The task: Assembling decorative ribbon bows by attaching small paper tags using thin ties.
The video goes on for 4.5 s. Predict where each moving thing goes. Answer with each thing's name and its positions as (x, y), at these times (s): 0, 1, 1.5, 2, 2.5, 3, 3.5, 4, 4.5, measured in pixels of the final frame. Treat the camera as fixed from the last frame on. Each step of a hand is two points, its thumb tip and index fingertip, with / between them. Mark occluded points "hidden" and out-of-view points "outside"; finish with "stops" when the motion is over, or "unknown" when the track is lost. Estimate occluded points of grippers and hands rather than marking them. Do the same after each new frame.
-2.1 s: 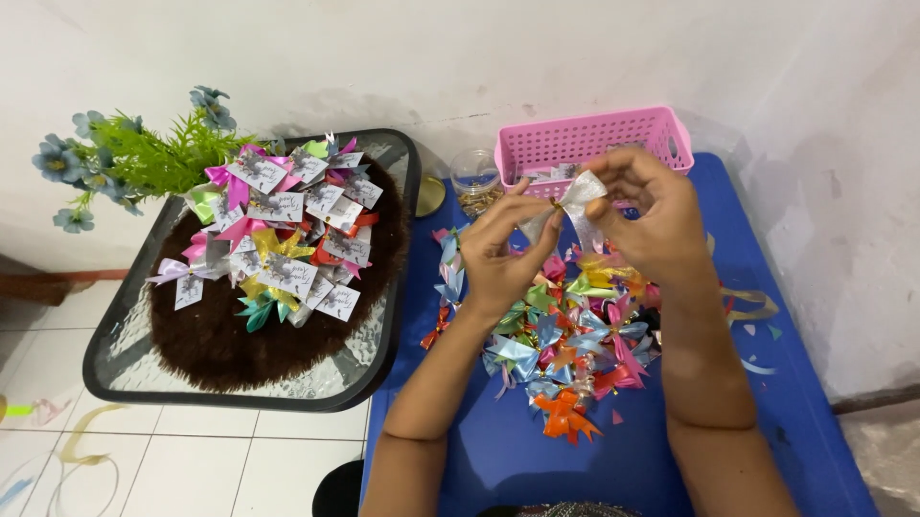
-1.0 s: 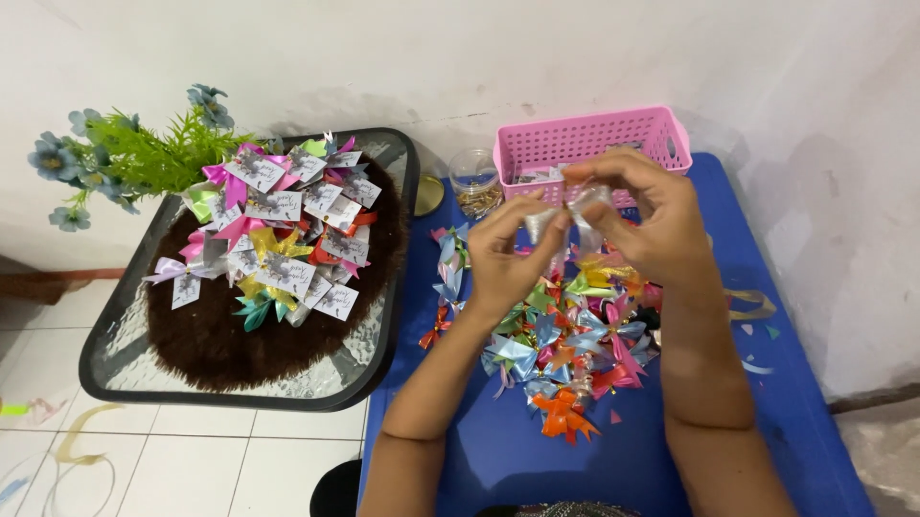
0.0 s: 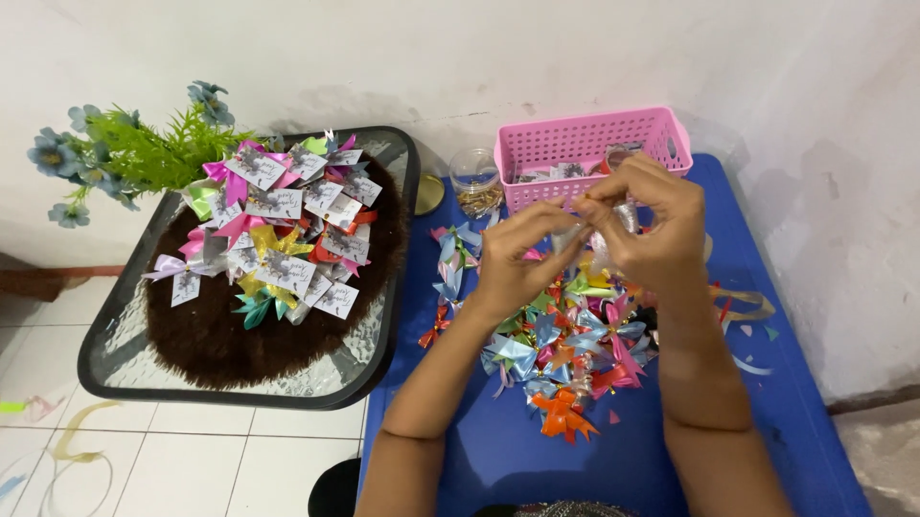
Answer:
white ribbon bow with gold twist tie: (588, 224) (561, 218) (561, 212) (562, 217) (569, 216) (567, 213) (548, 208) stops
left hand: (589, 236)/(585, 226) (559, 227)/(556, 217) (564, 227)/(561, 218) (560, 226)/(559, 222) (565, 226)/(563, 216) (568, 222)/(561, 215) (557, 215)/(545, 201) (558, 216)/(547, 202) (559, 220)/(554, 210)
right hand: (572, 197)/(585, 206) (565, 242)/(587, 138) (588, 203)/(557, 199) (607, 202)/(566, 196) (592, 207)/(576, 189) (583, 213)/(600, 152) (556, 212)/(577, 178) (566, 205)/(564, 222) (571, 203)/(566, 223)

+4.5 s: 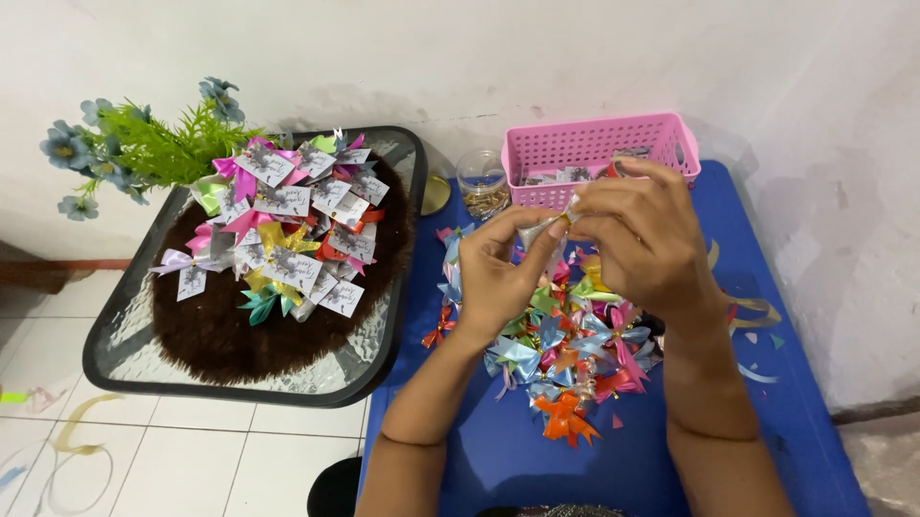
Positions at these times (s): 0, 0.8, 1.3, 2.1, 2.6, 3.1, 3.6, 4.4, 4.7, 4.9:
white ribbon bow with gold twist tie: (561, 218) (545, 220) (552, 228) (544, 203) (560, 204) (562, 213) (557, 209) (554, 218) (545, 208) (545, 203)
left hand: (566, 226)/(561, 216) (559, 224)/(559, 221) (560, 235)/(566, 223) (534, 212)/(532, 205) (544, 215)/(553, 206) (557, 225)/(557, 215) (557, 218)/(555, 209) (558, 230)/(552, 218) (547, 217)/(539, 211) (546, 207)/(539, 204)
right hand: (580, 209)/(574, 229) (568, 199)/(558, 218) (567, 196)/(567, 219) (547, 243)/(587, 162) (566, 208)/(580, 177) (569, 210)/(578, 195) (566, 211)/(568, 195) (554, 227)/(565, 213) (559, 213)/(562, 205) (558, 206)/(563, 187)

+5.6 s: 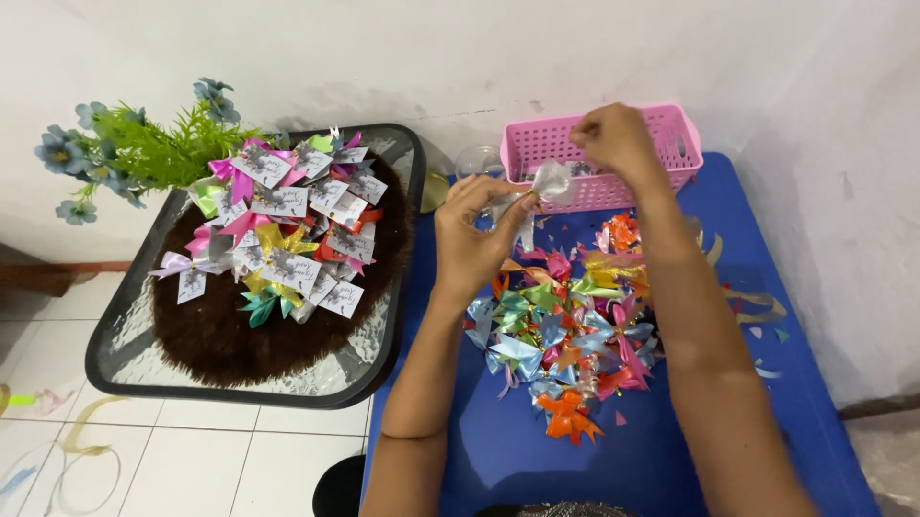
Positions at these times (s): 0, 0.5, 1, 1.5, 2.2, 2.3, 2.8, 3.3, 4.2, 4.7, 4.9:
white ribbon bow with gold twist tie: (533, 192) (540, 196) (507, 176) (504, 181) (536, 196) (537, 197) (538, 199) (546, 204) (551, 203) (553, 198) (563, 203)
small printed paper tag: hidden hidden (570, 118) (582, 184) (555, 223) (557, 221) (567, 230) (566, 234) (565, 231) (566, 221) (570, 227)
left hand: (536, 200)/(527, 196) (541, 202)/(535, 194) (501, 187)/(500, 182) (496, 189)/(496, 185) (529, 208)/(524, 198) (530, 210)/(525, 200) (530, 209)/(525, 200) (542, 216)/(535, 204) (547, 220)/(538, 209) (552, 217)/(543, 203) (560, 228)/(551, 208)
right hand: (571, 146)/(572, 140) (556, 167)/(561, 169) (584, 135)/(582, 119) (591, 205)/(603, 185) (560, 211)/(574, 216) (560, 210)/(578, 221) (570, 218)/(603, 241) (582, 215)/(594, 231) (569, 217)/(625, 162) (570, 200)/(569, 200) (584, 199)/(586, 202)

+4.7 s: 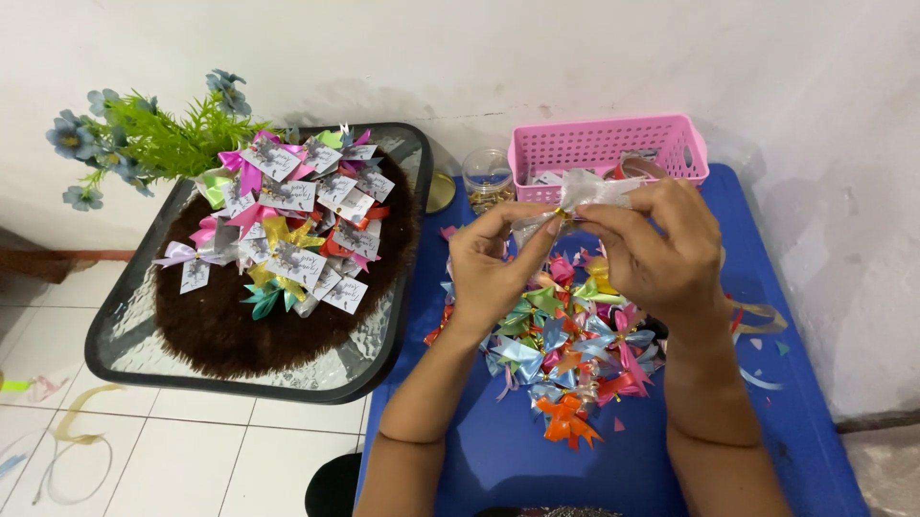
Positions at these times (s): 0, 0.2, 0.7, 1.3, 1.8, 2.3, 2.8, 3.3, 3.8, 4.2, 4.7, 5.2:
white ribbon bow with gold twist tie: (565, 207) (576, 212) (585, 209) (573, 217) (571, 236) (583, 224) (587, 222) (578, 226) (585, 231) (597, 221) (588, 217) (586, 218)
small printed paper tag: (578, 230) (581, 236) (589, 239) (590, 256) (597, 261) (608, 245) (601, 246) (594, 243) (599, 254) (599, 231) hidden hidden
left hand: (563, 225)/(555, 211) (570, 237)/(563, 216) (584, 259)/(569, 211) (574, 238)/(567, 220) (584, 247)/(578, 243) (584, 244)/(592, 239) (589, 237)/(587, 230) (577, 228)/(580, 216) (579, 235)/(572, 229) (568, 227)/(564, 219) (583, 232)/(576, 211) (572, 220)/(577, 218)
right hand: (582, 210)/(581, 210) (596, 209)/(598, 212) (598, 211)/(603, 207) (596, 211)/(573, 227) (587, 212)/(585, 237) (601, 202)/(600, 218) (595, 206)/(600, 210) (590, 205)/(589, 217) (631, 211)/(590, 218) (598, 223)/(609, 174) (590, 217)/(596, 216) (583, 218)/(592, 208)

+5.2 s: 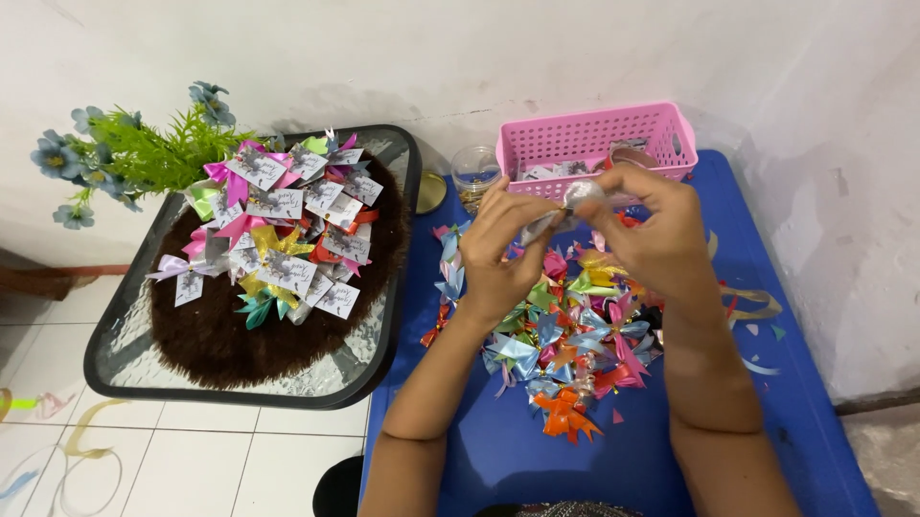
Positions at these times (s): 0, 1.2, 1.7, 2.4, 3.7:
white ribbon bow with gold twist tie: (566, 210) (548, 204) (536, 194) (536, 168) (233, 146)
small printed paper tag: hidden (560, 231) (548, 219) (552, 188) (238, 161)
left hand: (556, 212)/(561, 210) (547, 208)/(549, 210) (527, 194)/(533, 195) (431, 183)/(466, 152) (435, 175)/(441, 183)
right hand: (568, 210)/(576, 199) (556, 192)/(556, 192) (543, 193)/(549, 191) (560, 185)/(590, 129) (385, 161)/(349, 149)

